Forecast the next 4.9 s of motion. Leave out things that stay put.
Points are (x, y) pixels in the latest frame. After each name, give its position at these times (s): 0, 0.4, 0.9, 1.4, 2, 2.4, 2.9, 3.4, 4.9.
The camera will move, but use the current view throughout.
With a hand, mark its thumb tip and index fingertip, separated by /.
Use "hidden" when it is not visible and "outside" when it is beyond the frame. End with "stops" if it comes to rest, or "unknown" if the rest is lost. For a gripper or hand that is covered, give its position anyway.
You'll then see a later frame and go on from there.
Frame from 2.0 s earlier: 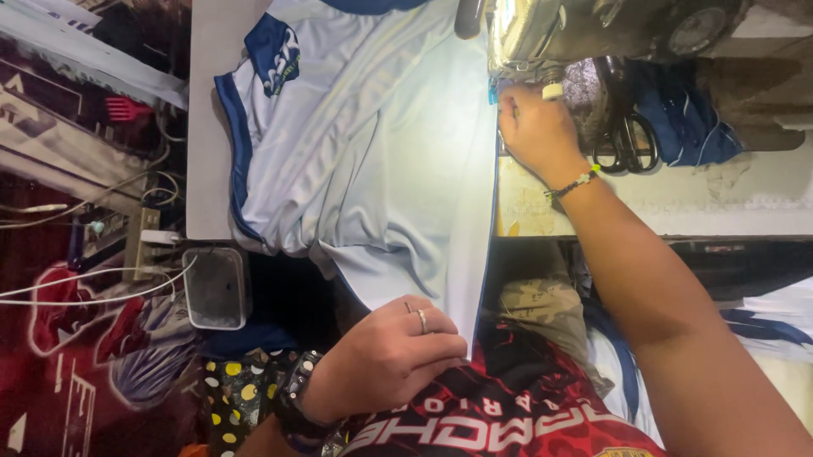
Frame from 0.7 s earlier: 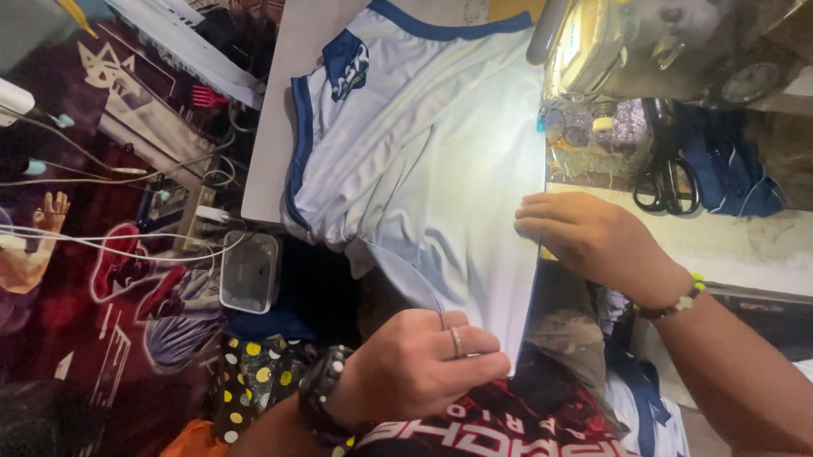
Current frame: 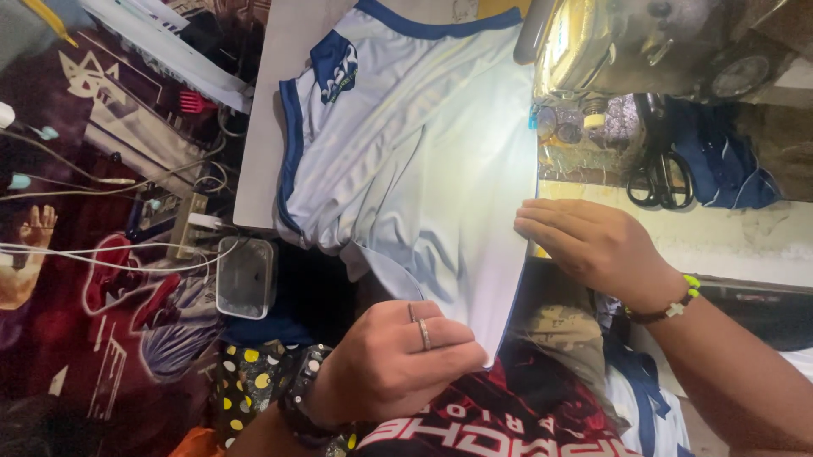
white jersey with blue trim: (417, 163) (417, 160) (417, 154) (415, 152) (418, 158) (419, 161) (414, 151) (414, 139) (412, 139)
left hand: (464, 352)/(480, 356) (467, 346)/(477, 354) (476, 324)/(476, 319) (430, 272)/(434, 266) (492, 349)/(501, 347) (492, 350)/(504, 350) (513, 307)/(529, 301) (507, 222)/(506, 219) (530, 237)/(533, 241)
right hand: (536, 235)/(518, 227) (533, 234)/(523, 224) (530, 231)/(520, 223) (522, 231)/(515, 228) (535, 240)/(521, 229) (542, 236)/(525, 224) (530, 262)/(520, 252) (527, 256)/(515, 250) (533, 201)/(521, 195)

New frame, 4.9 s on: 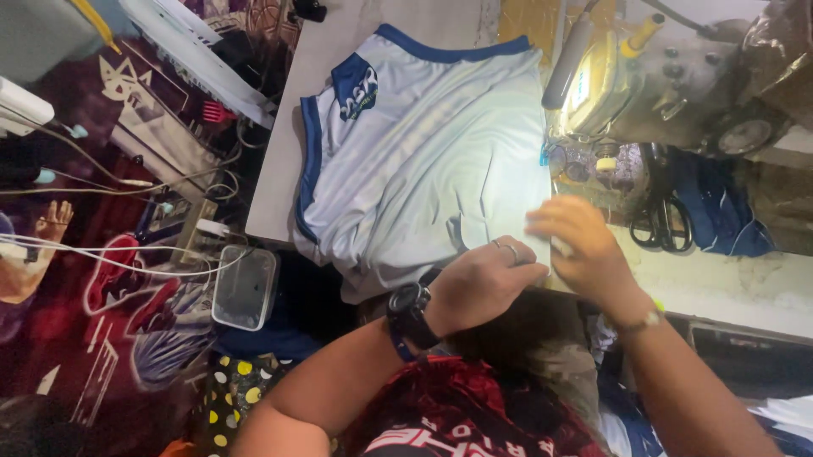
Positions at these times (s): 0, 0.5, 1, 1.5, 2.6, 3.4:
white jersey with blue trim: (429, 165) (433, 161) (428, 158) (427, 159) (417, 140) (418, 137)
left hand: (539, 267)/(541, 271) (543, 268)/(545, 260) (500, 225)/(504, 221) (538, 242)/(537, 226) (530, 175)/(531, 170) (534, 208)/(534, 210)
right hand: (540, 232)/(529, 226) (562, 276)/(548, 265) (560, 276)/(549, 272) (534, 294)/(524, 289) (534, 200)/(537, 198) (539, 205)/(542, 201)

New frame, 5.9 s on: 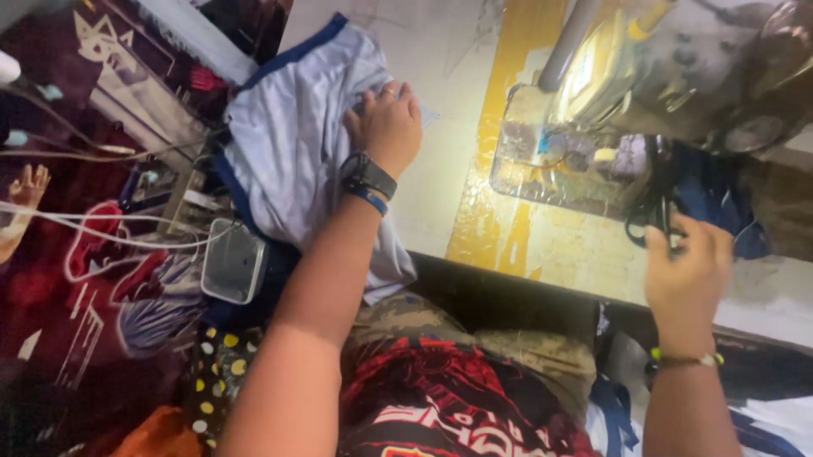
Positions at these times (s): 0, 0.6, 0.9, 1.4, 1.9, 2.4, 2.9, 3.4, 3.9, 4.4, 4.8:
white jersey with blue trim: (311, 152) (307, 154) (307, 153) (348, 235) (359, 213) (346, 215) (349, 213) (343, 215) (343, 214) (382, 251) (371, 277)
black-handled scissors: (658, 203) (493, 263) (459, 210) (605, 308) (590, 308) (507, 309) (495, 298) (477, 274) (474, 250) (662, 261) (669, 249)
left hand: (414, 102)/(408, 89) (407, 116)/(400, 114) (408, 114)/(403, 113) (378, 159)/(338, 118) (506, 224)/(472, 174) (417, 194)/(422, 179) (423, 195)/(417, 178) (423, 195)/(415, 176) (423, 196)/(416, 176) (375, 204)/(347, 170) (313, 193)/(301, 190)
right hand: (662, 235)/(684, 225) (509, 290)/(502, 318) (462, 236)/(478, 267) (590, 356)/(598, 385) (573, 353)/(575, 378) (510, 358)/(529, 380) (497, 349)/(518, 372) (478, 321)/(488, 339) (486, 299)/(509, 321) (629, 277)/(654, 316) (453, 222)/(456, 190)

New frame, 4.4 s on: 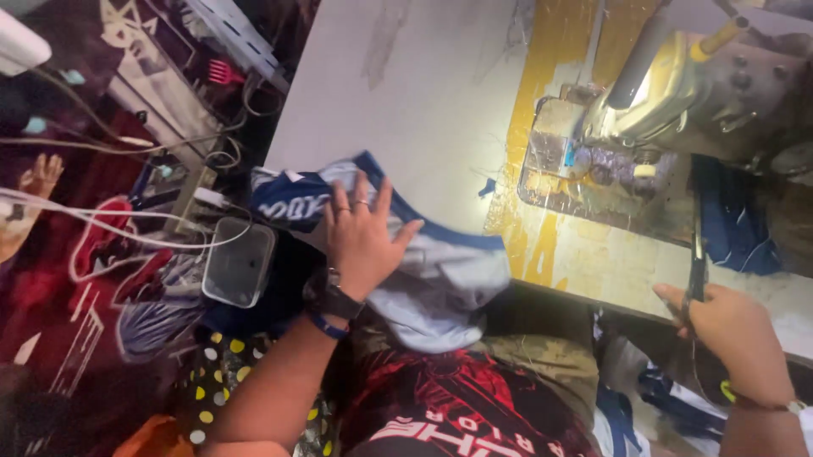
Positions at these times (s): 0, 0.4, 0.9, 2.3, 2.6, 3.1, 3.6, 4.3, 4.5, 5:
white jersey with blue trim: (413, 260) (397, 286) (420, 320) (495, 319) (453, 307) (465, 308) (474, 310) (478, 316) stops
left hand: (408, 212)/(379, 176) (343, 199)/(329, 195) (465, 368)/(480, 354) (513, 285)/(504, 283) (465, 262)/(452, 246) (476, 253)/(467, 249) (454, 278)/(446, 266) (475, 289)/(478, 270) (495, 310)/(490, 291) (477, 295)/(456, 290)
right hand: (657, 291)/(681, 330) (489, 233)/(492, 201) (500, 390)/(473, 302) (507, 293)/(504, 283) (510, 296)/(507, 296) (490, 278)/(489, 284) (514, 294)/(511, 289) (510, 306)/(513, 294) (506, 317)/(501, 301) (508, 300)/(508, 302)

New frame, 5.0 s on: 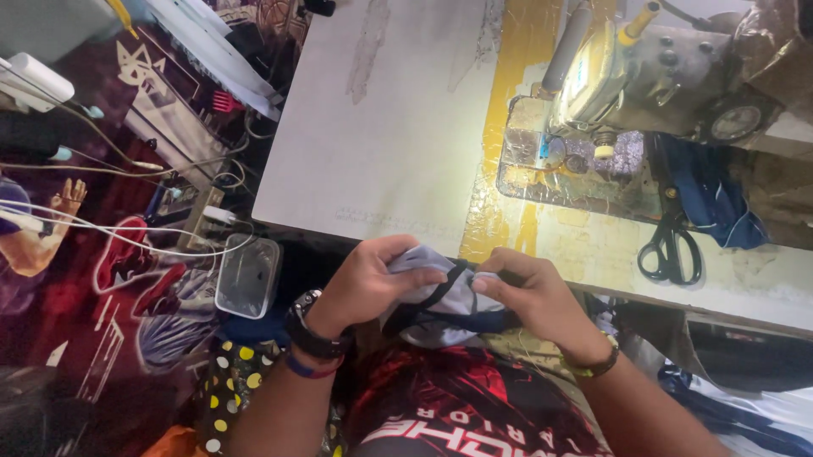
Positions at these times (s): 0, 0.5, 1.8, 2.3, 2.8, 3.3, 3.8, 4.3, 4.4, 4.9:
white jersey with blue trim: (445, 298) (441, 297) (441, 300) (445, 300) (446, 301) (448, 303) (456, 309) (453, 315) (453, 315) (441, 301)
left hand: (441, 277)/(422, 274) (435, 265)/(436, 261) (444, 272)/(442, 261) (454, 276)/(450, 260) (448, 249)/(453, 251) (467, 270)/(458, 261) (473, 254)/(469, 260) (479, 263)/(479, 272) (478, 264)/(478, 272) (432, 270)/(423, 274)
right hand: (474, 282)/(474, 283) (467, 286)/(473, 275) (468, 277)/(465, 276) (473, 275)/(475, 275) (474, 277)/(473, 272) (475, 273)/(473, 273) (475, 273)/(474, 275) (457, 292)/(467, 293) (456, 292)/(466, 294) (471, 285)/(468, 283)

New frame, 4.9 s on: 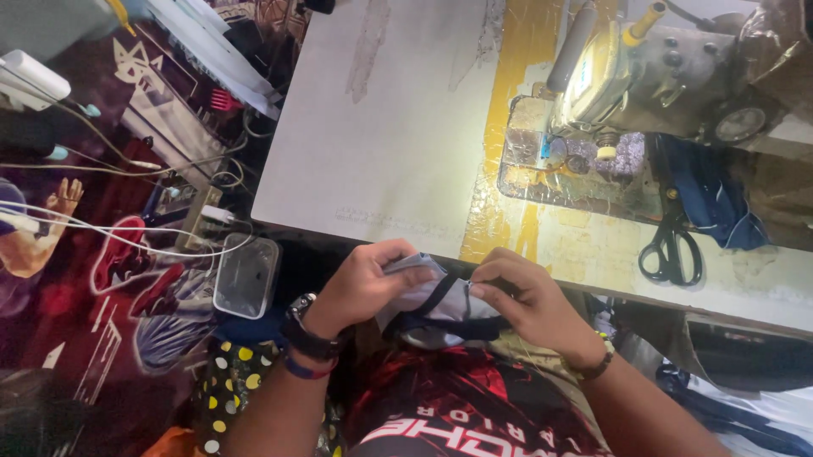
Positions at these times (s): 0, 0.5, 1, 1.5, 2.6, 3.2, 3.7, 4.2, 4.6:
left hand: (433, 271)/(424, 274) (422, 252)/(418, 249) (434, 283)/(426, 273) (414, 241)/(407, 245) (416, 244)/(416, 235) (422, 250)/(412, 243) (433, 252)/(412, 248) (426, 259)/(423, 242) (417, 243)/(424, 241)
right hand: (471, 286)/(469, 284) (475, 268)/(472, 266) (482, 258)/(481, 258) (481, 265)/(479, 263) (474, 270)/(475, 268) (474, 267)/(474, 266) (473, 268)/(474, 268) (477, 267)/(478, 267) (482, 259)/(484, 255)

